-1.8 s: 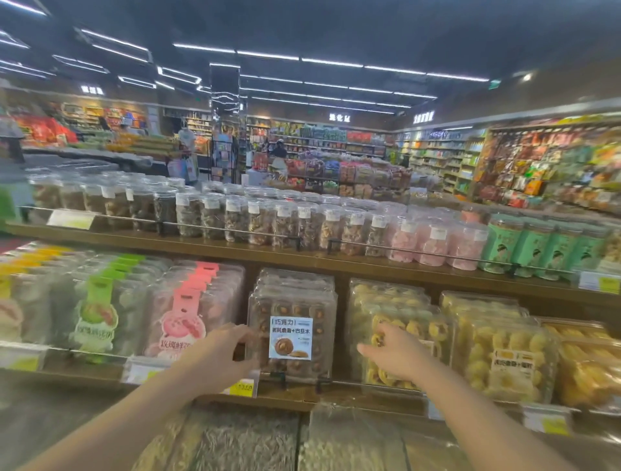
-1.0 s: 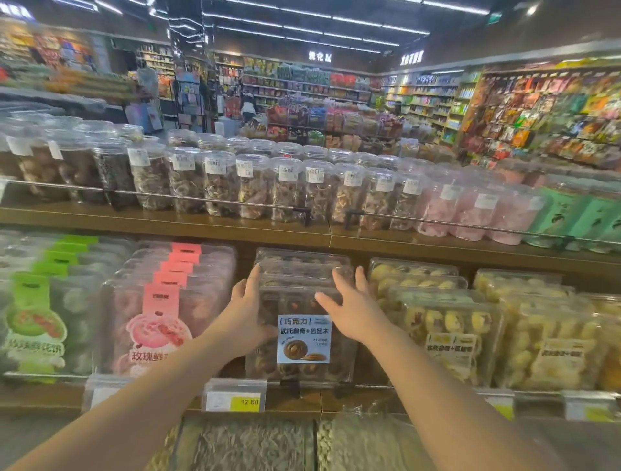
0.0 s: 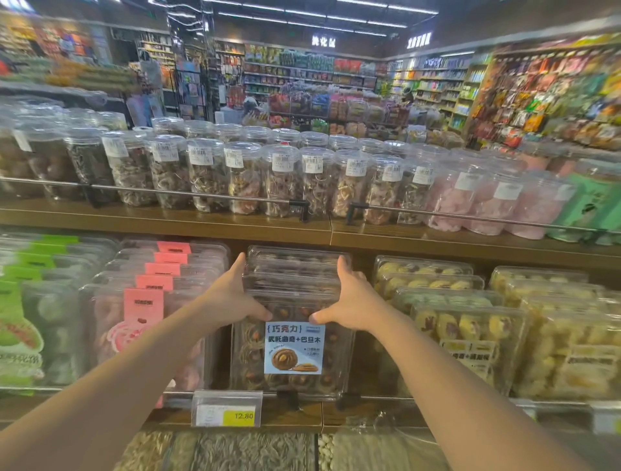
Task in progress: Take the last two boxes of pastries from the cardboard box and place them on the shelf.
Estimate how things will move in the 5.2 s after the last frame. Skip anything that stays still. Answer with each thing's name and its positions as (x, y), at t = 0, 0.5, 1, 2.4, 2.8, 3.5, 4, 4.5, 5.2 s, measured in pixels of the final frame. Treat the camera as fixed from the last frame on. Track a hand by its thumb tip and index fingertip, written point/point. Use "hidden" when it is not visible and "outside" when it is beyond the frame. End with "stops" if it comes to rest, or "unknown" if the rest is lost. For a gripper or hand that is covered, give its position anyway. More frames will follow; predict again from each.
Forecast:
left hand: (269, 318)/(243, 254) (274, 318)/(246, 250) (266, 323)/(248, 236) (443, 349)/(392, 261) (440, 340)/(397, 252) (423, 340)/(391, 256) (443, 342)/(403, 255) (506, 379)/(468, 270) outside/(565, 295)
right hand: (310, 318)/(344, 254) (309, 317)/(342, 250) (316, 316)/(350, 249) (498, 329)/(500, 267) (470, 323)/(473, 262) (454, 319)/(474, 262) (467, 322)/(478, 256) outside/(612, 284) outside

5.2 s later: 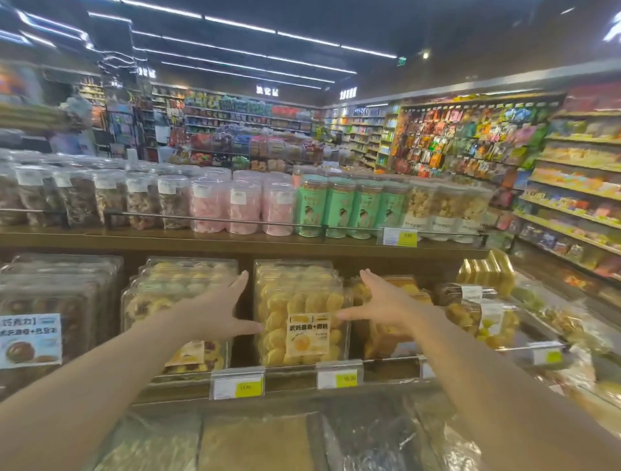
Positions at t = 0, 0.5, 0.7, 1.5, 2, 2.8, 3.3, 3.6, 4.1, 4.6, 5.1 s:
left hand: (263, 326)/(246, 268) (293, 311)/(271, 259) (298, 311)/(271, 254) (287, 310)/(269, 254) (320, 316)/(297, 250) (415, 348)/(382, 282) (416, 338)/(372, 278) (413, 336)/(370, 280) (457, 318)/(412, 268) (494, 319)/(452, 277) (483, 315)/(445, 281)
right hand: (335, 317)/(360, 269) (330, 300)/(341, 261) (318, 298)/(331, 256) (309, 297)/(329, 257) (392, 299)/(403, 247) (475, 358)/(474, 294) (434, 332)/(425, 275) (436, 330)/(418, 279) (479, 306)/(461, 267) (509, 303)/(508, 277) (498, 305)/(496, 280)

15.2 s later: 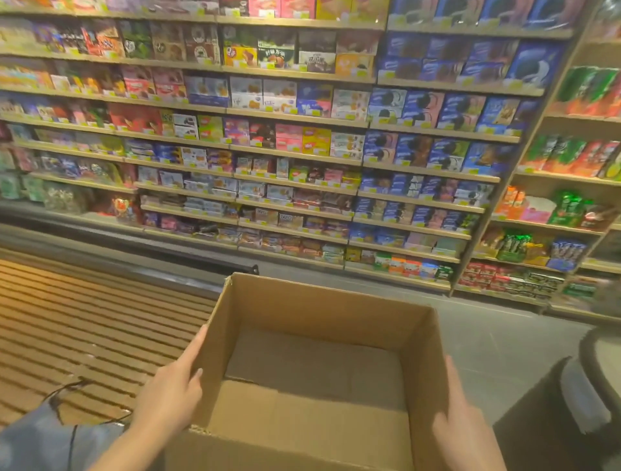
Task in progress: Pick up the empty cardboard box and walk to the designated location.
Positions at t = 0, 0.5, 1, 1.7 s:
open brown cardboard box: (315, 387) (323, 339) (317, 362) (306, 422)
left hand: (201, 365)/(198, 322) (248, 331)/(249, 299) (261, 362)/(263, 340) (261, 423)/(263, 402)
right hand: (439, 407)/(453, 352) (404, 370)/(411, 328) (374, 399)/(380, 366) (354, 457)/(357, 427)

